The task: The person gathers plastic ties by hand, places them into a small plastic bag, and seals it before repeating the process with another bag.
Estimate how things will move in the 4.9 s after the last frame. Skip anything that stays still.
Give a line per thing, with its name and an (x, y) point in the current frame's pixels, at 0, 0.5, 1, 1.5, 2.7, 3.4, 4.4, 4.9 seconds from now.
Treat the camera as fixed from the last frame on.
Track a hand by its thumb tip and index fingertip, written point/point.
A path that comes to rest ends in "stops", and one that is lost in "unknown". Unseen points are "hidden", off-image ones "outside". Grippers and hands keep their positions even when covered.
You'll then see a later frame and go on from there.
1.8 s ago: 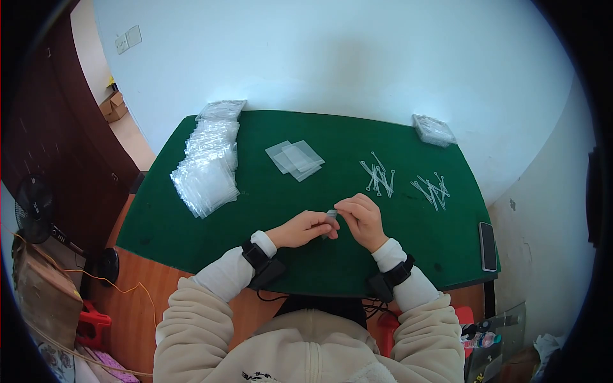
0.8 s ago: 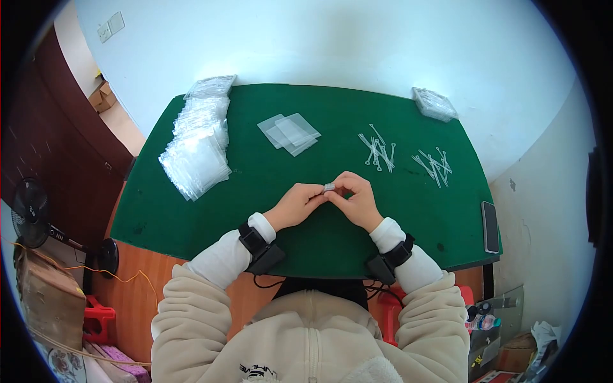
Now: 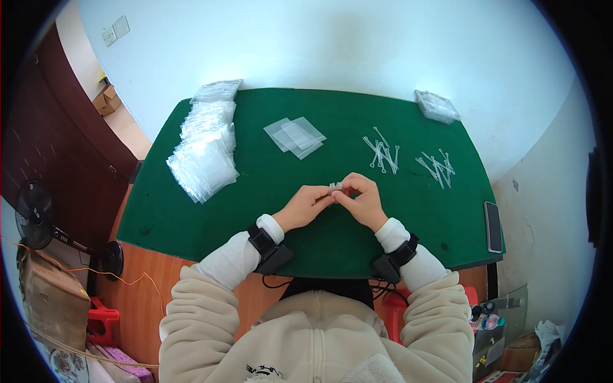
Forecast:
bundle of clear plastic ties: (334, 190) (262, 153) (266, 154) (265, 155) (319, 202) (319, 202) (299, 180) (297, 187)
small clear zip bag: (304, 133) (301, 132) (322, 158) (306, 200) (312, 240) (311, 226) (296, 183) (295, 188)
left hand: (332, 199)/(335, 197) (269, 152)/(276, 151) (266, 150)/(274, 149) (265, 150)/(272, 150) (322, 200)/(327, 204) (309, 211)/(305, 202) (288, 169)/(282, 166) (292, 171)/(283, 168)
right hand: (335, 193)/(338, 190) (314, 140)/(310, 135) (313, 171)/(317, 160) (307, 218)/(289, 180) (313, 173)/(313, 176) (314, 180)/(320, 183) (310, 180)/(308, 185) (309, 179)/(307, 185)

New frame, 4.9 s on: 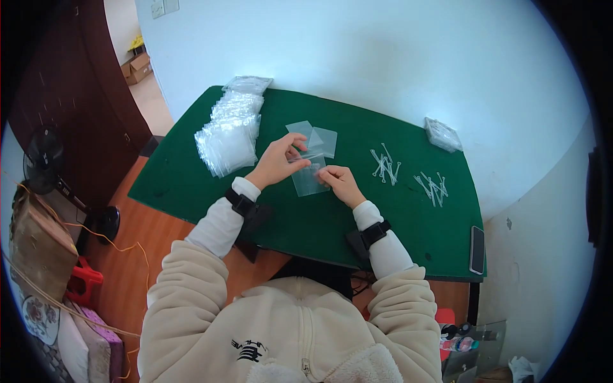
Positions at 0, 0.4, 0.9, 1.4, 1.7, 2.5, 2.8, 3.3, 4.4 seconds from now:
bundle of clear plastic ties: (309, 176) (313, 175) (309, 180) (289, 169) (297, 172) (304, 185) (303, 204) (299, 187) (316, 214)
small clear zip bag: (308, 175) (314, 174) (310, 177) (290, 167) (297, 172) (306, 180) (305, 200) (297, 181) (316, 209)
left hand: (309, 161)/(301, 157) (306, 154)/(300, 159) (293, 160)/(294, 171) (279, 154)/(283, 163) (280, 158)/(286, 162) (270, 152)/(276, 155) (297, 171)/(295, 175) (283, 170)/(283, 175) (310, 192)/(305, 193)
right hand: (321, 172)/(317, 178) (330, 164)/(333, 174) (332, 164)/(339, 175) (312, 181)/(319, 163) (308, 188)/(310, 172) (317, 177)/(317, 180) (313, 190)/(314, 196) (325, 170)/(325, 178) (316, 180)/(316, 184)

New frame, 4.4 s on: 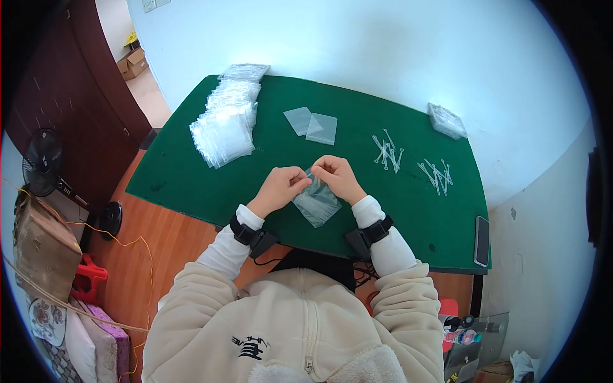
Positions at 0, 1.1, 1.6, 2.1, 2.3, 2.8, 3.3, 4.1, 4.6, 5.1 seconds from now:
bundle of clear plastic ties: (315, 204) (318, 200) (320, 198) (313, 201) (316, 205) (302, 183) (310, 201) (316, 200) (313, 199) hidden
small clear zip bag: (315, 199) (318, 196) (319, 194) (313, 199) (316, 202) (299, 180) (308, 198) (314, 195) (311, 195) (226, 139)
left hand: (308, 181)/(303, 183) (301, 177)/(298, 177) (297, 180)/(296, 180) (305, 186)/(315, 180) (308, 181)/(313, 177) (286, 168)/(283, 174) (298, 181)/(294, 186) (298, 180)/(296, 183) (292, 179)/(291, 182) (222, 162)/(221, 162)

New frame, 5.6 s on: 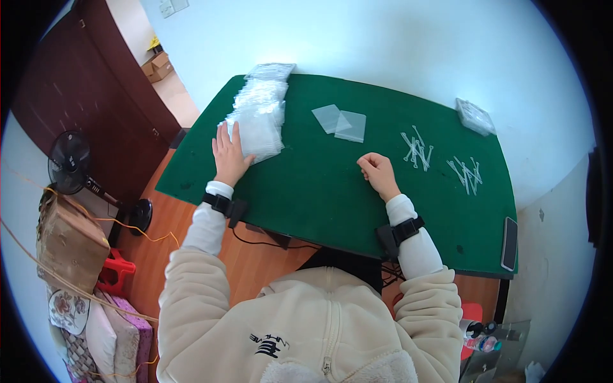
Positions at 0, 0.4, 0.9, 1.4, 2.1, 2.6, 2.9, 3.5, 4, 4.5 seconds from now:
small clear zip bag: (330, 120) (330, 120) (330, 120) (330, 120) (330, 119) (345, 136) (338, 134) (332, 131) stops
small clear zip bag: (351, 126) (351, 126) (351, 126) (351, 126) (351, 126) (372, 153) (364, 149) (357, 143) stops
left hand: (253, 155)/(235, 124) (258, 150)/(254, 108) (256, 153)/(254, 109) (281, 136)/(275, 91) (346, 153)/(341, 124) (363, 177)/(359, 152) (355, 175)/(351, 150) (351, 168)/(344, 144) (352, 168)/(349, 145) (353, 169)/(350, 149)
right hand: (360, 161)/(359, 165) (359, 161)/(359, 165) (366, 160)/(369, 162) (404, 155)/(423, 152) (417, 149)/(419, 147) (414, 148)/(418, 150) (416, 150)/(420, 156) (411, 159)/(417, 160) (421, 139)/(426, 138) (421, 144)/(423, 144)

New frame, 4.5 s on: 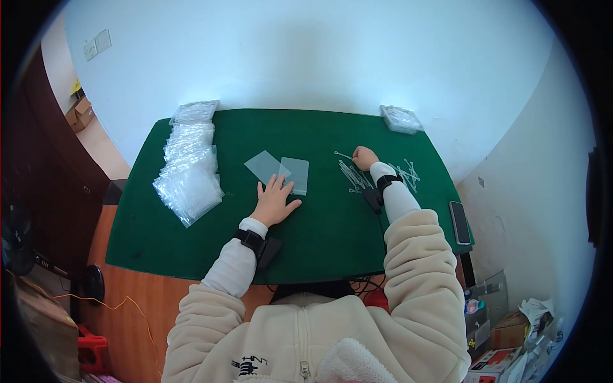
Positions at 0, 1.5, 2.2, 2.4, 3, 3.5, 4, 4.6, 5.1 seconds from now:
small bundle of clear plastic ties: (348, 156) (288, 185) (284, 186) (306, 203) (309, 202) (293, 191) (297, 192) (307, 200) (313, 204)
left hand: (298, 203)/(290, 183) (290, 179)/(297, 182) (286, 179)/(293, 179) (308, 194)/(314, 197) (311, 198)/(319, 202) (296, 185)/(303, 187) (299, 186)/(307, 189) (310, 194)/(319, 199) (316, 199)/(323, 204)
right hand: (354, 160)/(356, 159) (357, 189)/(360, 185) (322, 201)/(320, 201) (318, 200)/(315, 198) (330, 183)/(329, 181) (360, 179)/(363, 180) (358, 174)/(360, 177) (322, 196)/(319, 188) (323, 194)/(322, 188)

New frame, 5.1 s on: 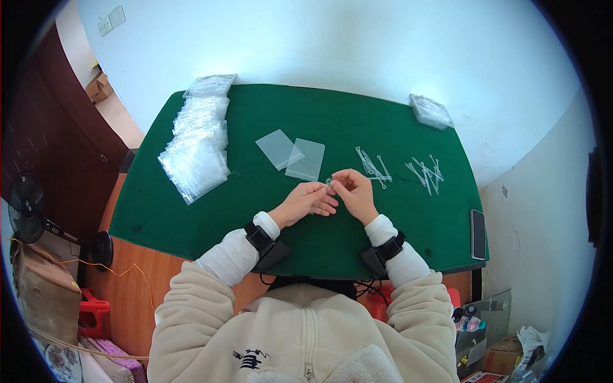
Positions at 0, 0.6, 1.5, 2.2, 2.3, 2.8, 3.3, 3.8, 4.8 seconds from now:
small bundle of clear plastic ties: (322, 194) (314, 186) (313, 187) (322, 193) (323, 194) (300, 173) (308, 177) (322, 193) (306, 177)
left hand: (326, 188)/(334, 195) (318, 182)/(326, 187) (316, 179)/(325, 183) (325, 189)/(334, 194) (325, 189)/(333, 194) (304, 170)/(312, 171) (309, 173)/(319, 177) (325, 188)/(333, 193) (309, 174)/(316, 179)
right hand: (334, 184)/(334, 177) (348, 176)/(347, 173) (340, 179)/(339, 172) (335, 185)/(333, 180) (335, 185)/(333, 180) (386, 171)/(390, 172) (353, 174)/(354, 158) (338, 184)/(339, 176) (374, 171)/(377, 172)

